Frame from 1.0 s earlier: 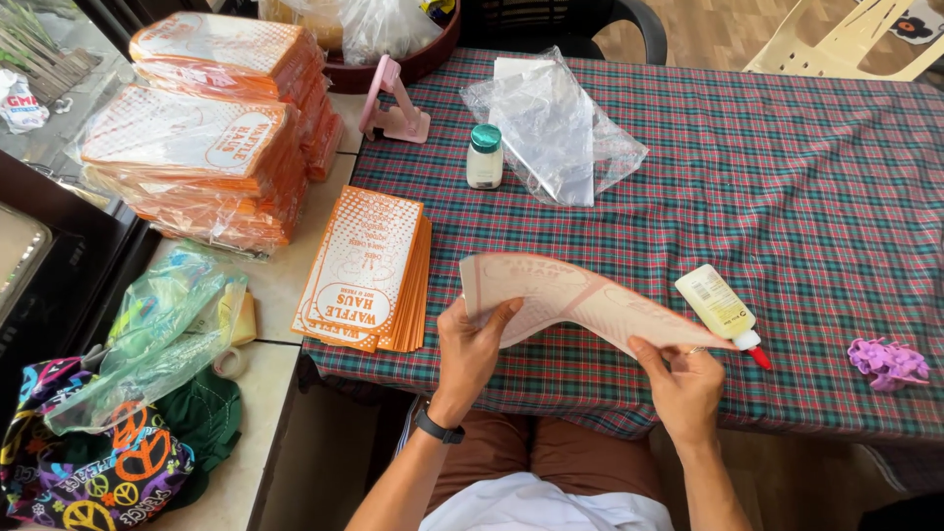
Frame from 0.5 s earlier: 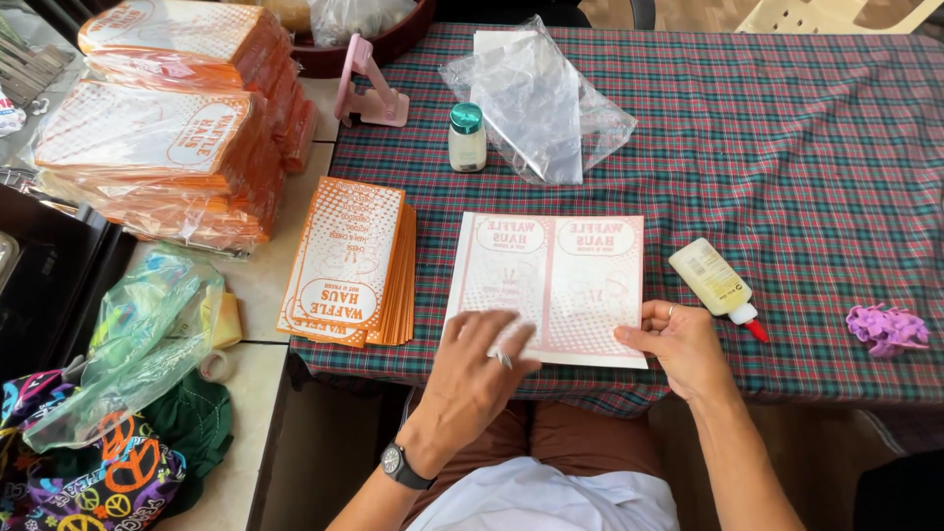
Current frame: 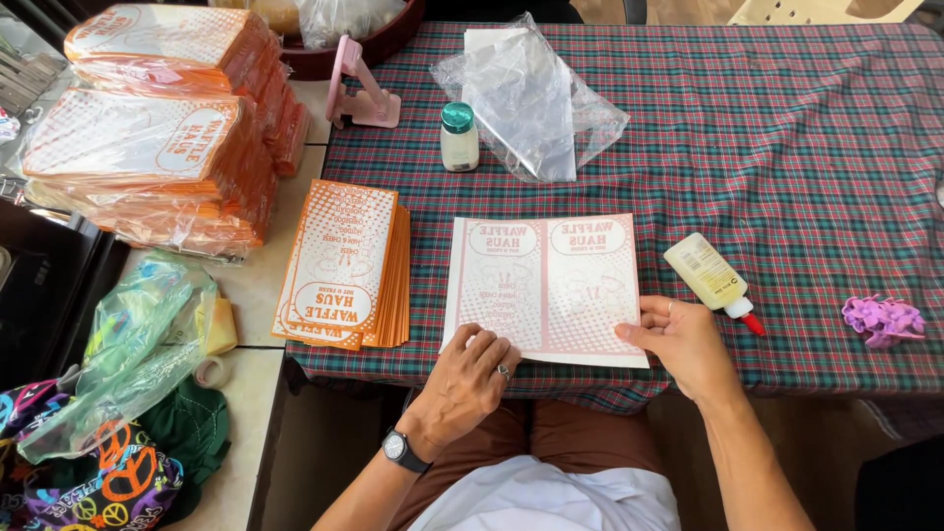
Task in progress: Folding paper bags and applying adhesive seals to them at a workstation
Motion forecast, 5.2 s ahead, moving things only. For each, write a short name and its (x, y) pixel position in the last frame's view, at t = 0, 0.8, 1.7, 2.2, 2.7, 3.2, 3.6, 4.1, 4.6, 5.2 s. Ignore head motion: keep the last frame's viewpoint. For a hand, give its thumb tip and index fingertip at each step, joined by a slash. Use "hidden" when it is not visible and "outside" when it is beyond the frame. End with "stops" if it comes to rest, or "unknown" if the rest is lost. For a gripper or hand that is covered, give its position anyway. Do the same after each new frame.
left hand: (502, 357)/(512, 356) (505, 369)/(501, 341) (463, 343)/(455, 350) (463, 343)/(453, 355) (464, 345)/(453, 348) (462, 355)/(476, 360) (472, 385)/(483, 348) (519, 403)/(530, 350) (523, 424)/(549, 348) (525, 426)/(555, 350)
right hand: (617, 330)/(616, 307) (544, 353)/(548, 367) (540, 351)/(546, 356) (546, 350)/(545, 351) (547, 351)/(546, 353) (547, 353)/(550, 354) (544, 353)/(563, 349) (569, 358)/(574, 350) (567, 358)/(587, 350) (592, 361)/(598, 351)

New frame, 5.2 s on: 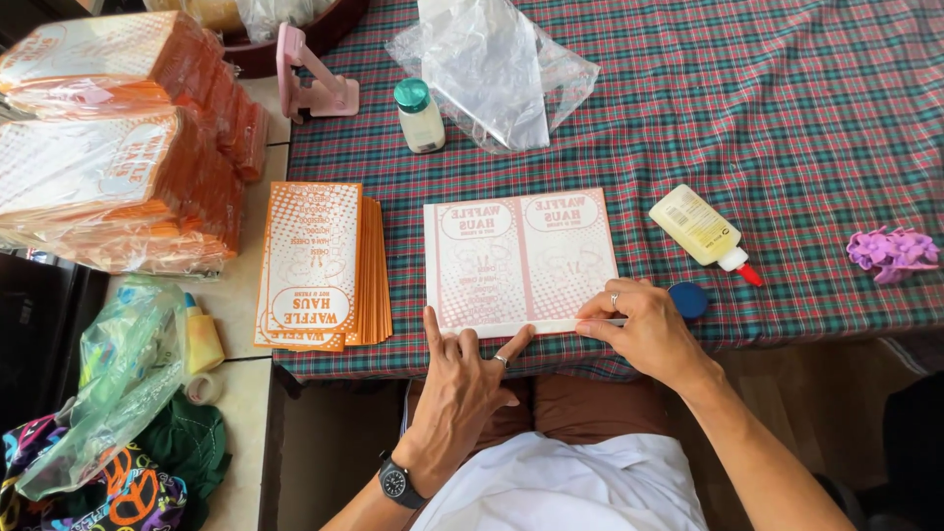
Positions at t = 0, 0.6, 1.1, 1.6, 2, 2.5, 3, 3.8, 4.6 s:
round blue lid: (687, 301) (687, 301) (687, 301) (631, 317) (627, 324) (615, 330) (585, 333) (545, 334) (510, 340)
left hand: (516, 401)/(535, 323) (516, 399)/(539, 324) (514, 396)/(539, 323) (514, 402)/(539, 326) (515, 399)/(537, 322) (517, 397)/(539, 323) (516, 405)/(533, 326) (496, 400)/(475, 333) (492, 397)/(468, 319)
right hand: (577, 329)/(582, 318) (596, 328)/(601, 317) (610, 325)/(605, 301) (609, 332)/(613, 308) (616, 347)/(613, 321) (596, 343)/(595, 327) (564, 353)/(562, 336) (527, 360)/(524, 334) (500, 368)/(499, 317)

